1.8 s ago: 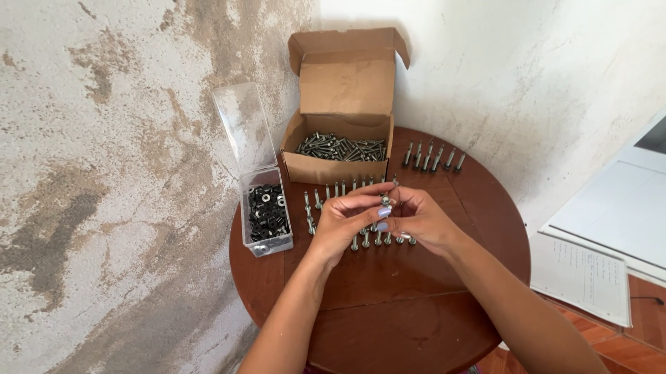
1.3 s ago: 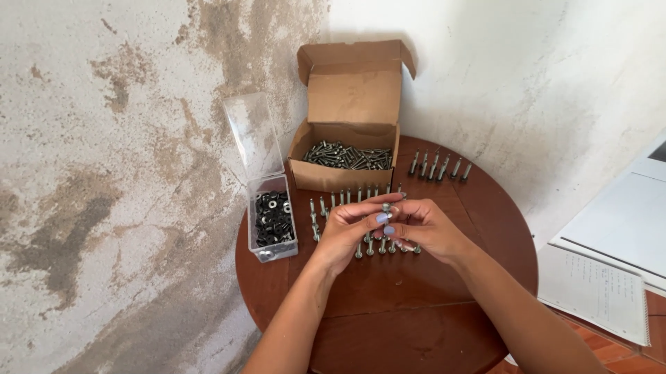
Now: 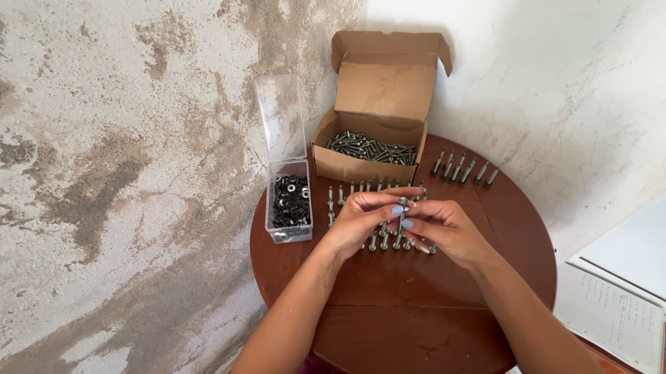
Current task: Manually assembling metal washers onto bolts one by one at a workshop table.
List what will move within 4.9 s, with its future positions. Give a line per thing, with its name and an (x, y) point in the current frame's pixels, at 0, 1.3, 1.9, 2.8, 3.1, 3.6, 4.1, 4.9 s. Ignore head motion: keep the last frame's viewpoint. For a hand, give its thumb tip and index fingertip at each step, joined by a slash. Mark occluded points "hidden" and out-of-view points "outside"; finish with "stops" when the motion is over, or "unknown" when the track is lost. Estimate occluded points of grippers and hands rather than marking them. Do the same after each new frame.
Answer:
metal bolt with washer: (402, 212) (402, 210) (405, 211) (405, 211) (406, 211) (405, 203) (441, 172) (480, 178)
left hand: (403, 210)/(412, 203) (402, 208)/(409, 200) (406, 209)/(413, 199) (405, 207)/(414, 200) (406, 209)/(414, 200) (403, 201)/(402, 190) (397, 199)/(392, 186) (296, 219)/(304, 206)
right hand: (401, 222)/(391, 217) (400, 217)/(390, 217) (398, 224)/(397, 217) (397, 220)/(392, 217) (397, 224)/(397, 221) (411, 214)/(408, 205) (460, 173)/(458, 165) (486, 177)/(481, 174)

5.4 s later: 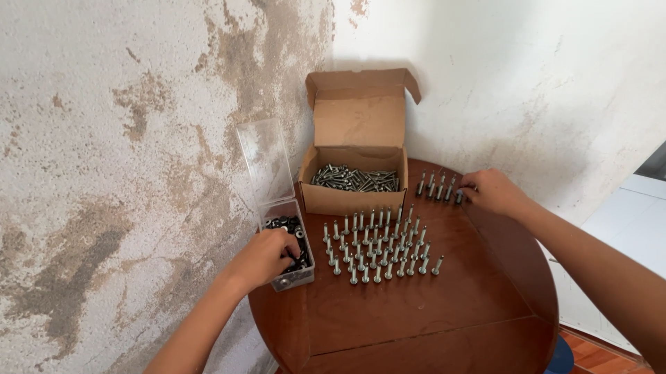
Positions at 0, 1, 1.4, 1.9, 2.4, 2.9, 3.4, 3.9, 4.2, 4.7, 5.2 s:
metal bolt: (438, 265) (438, 265) (438, 265) (440, 263) (467, 241) (415, 193) (399, 200) (395, 201) (390, 199) stops
black and silver washer: hidden hidden hidden (305, 223) (329, 230) (365, 184) (373, 188) stops
left hand: (288, 259)/(297, 255) (294, 231)/(301, 233) (287, 237)/(287, 239) (303, 230)/(304, 221) (330, 235)/(327, 227) (361, 196)/(361, 174) (368, 189)/(381, 187) (368, 187)/(379, 185) (367, 189)/(374, 182) stops
right hand: (461, 191)/(459, 186) (489, 262)/(485, 250) (456, 274)/(449, 252) (454, 270)/(453, 266) (475, 258)/(476, 252) (433, 191)/(431, 174) (410, 213)/(412, 208) (404, 212)/(406, 202) (404, 209)/(405, 202) (398, 211)/(399, 209) (398, 209)/(402, 200)

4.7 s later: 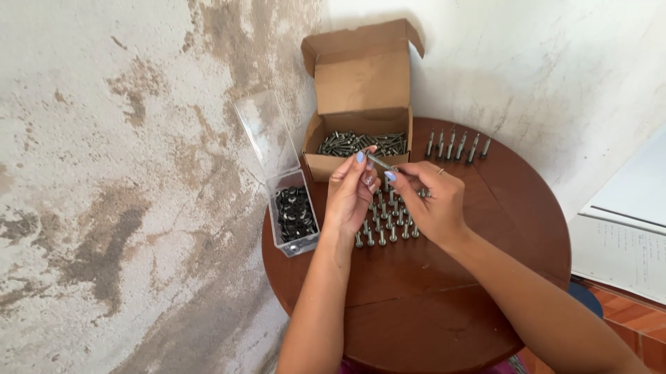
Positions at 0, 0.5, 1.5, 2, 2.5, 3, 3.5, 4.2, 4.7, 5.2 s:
right hand: (394, 173)/(395, 171) (392, 171)/(396, 162) (393, 169)/(395, 162) (395, 165)/(390, 160) (395, 166)/(389, 168) (390, 171)/(394, 154) (396, 163)/(389, 167) (389, 170)/(395, 159) (400, 161)/(389, 173) (387, 174)/(395, 158)

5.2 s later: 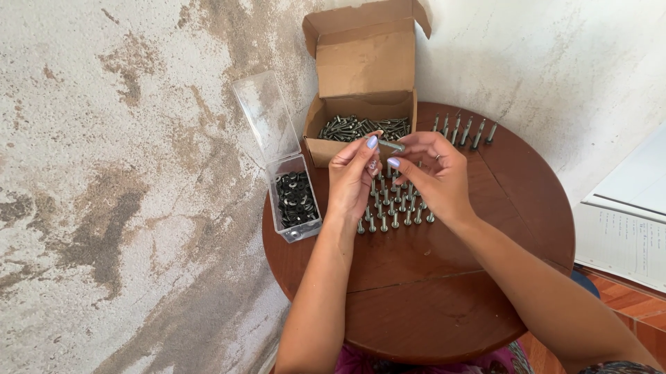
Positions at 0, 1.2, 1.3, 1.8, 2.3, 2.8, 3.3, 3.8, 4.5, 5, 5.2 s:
black and silver washer: (378, 140) (380, 141) (380, 141) (384, 144) (381, 142) (381, 143) (381, 144) (382, 144) (384, 144) (387, 146) (392, 149)
left hand: (375, 143)/(377, 134) (377, 144)/(379, 135) (377, 144)/(379, 135) (382, 144)/(383, 135) (377, 144)/(378, 137) (379, 143)/(380, 137) (380, 143)/(381, 135) (381, 145)/(381, 139) (382, 145)/(382, 137) (386, 146)/(387, 136) (391, 148)/(392, 138)
right hand: (391, 159)/(400, 142) (398, 155)/(403, 143) (397, 154)/(403, 144) (409, 147)/(397, 165) (397, 157)/(404, 145) (400, 152)/(397, 152) (406, 148)/(394, 152) (399, 153)/(397, 148) (404, 150)/(404, 144) (408, 147)/(399, 153) (414, 142)/(402, 174)

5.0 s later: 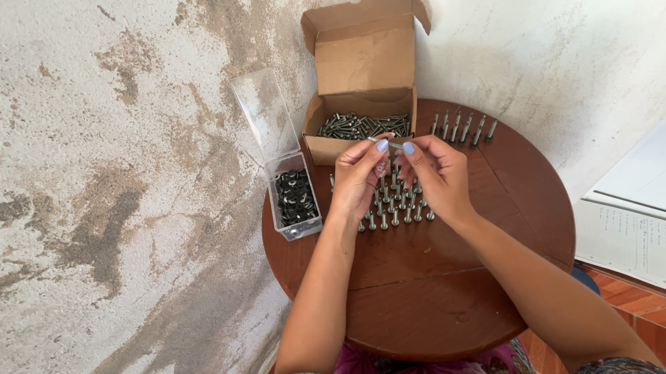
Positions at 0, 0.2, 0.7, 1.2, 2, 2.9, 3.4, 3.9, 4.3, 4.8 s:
metal bolt: (391, 144) (396, 147) (389, 143) (395, 145) (390, 139) (384, 133) (393, 145) stops
black and silver washer: (387, 143) (392, 146) (385, 141) (393, 144) (390, 139) (390, 141) (394, 151) stops
left hand: (386, 143)/(387, 133) (391, 145)/(392, 135) (384, 142)/(384, 135) (391, 146)/(391, 136) (386, 139)/(386, 131) (388, 149)/(388, 134) (393, 153)/(397, 139) stops
right hand: (408, 144)/(399, 150) (414, 139)/(402, 171) (397, 154)/(403, 141) (411, 139)/(399, 156) (404, 146)/(405, 136) (420, 135)/(409, 130) (394, 160)/(380, 158) (388, 167)/(388, 162) (394, 160)/(383, 158) (392, 163)/(389, 160)

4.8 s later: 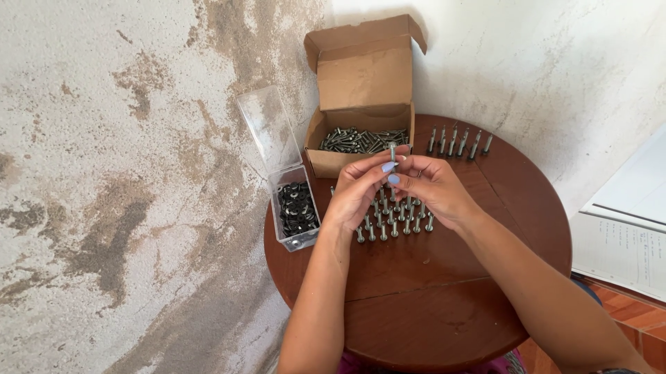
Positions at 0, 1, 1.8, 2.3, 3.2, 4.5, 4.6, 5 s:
left hand: (392, 165)/(397, 153) (396, 171)/(400, 156) (394, 167)/(399, 153) (395, 171)/(402, 157) (395, 168)/(402, 154) (394, 170)/(402, 159) (395, 171)/(403, 160) (395, 170)/(405, 163)

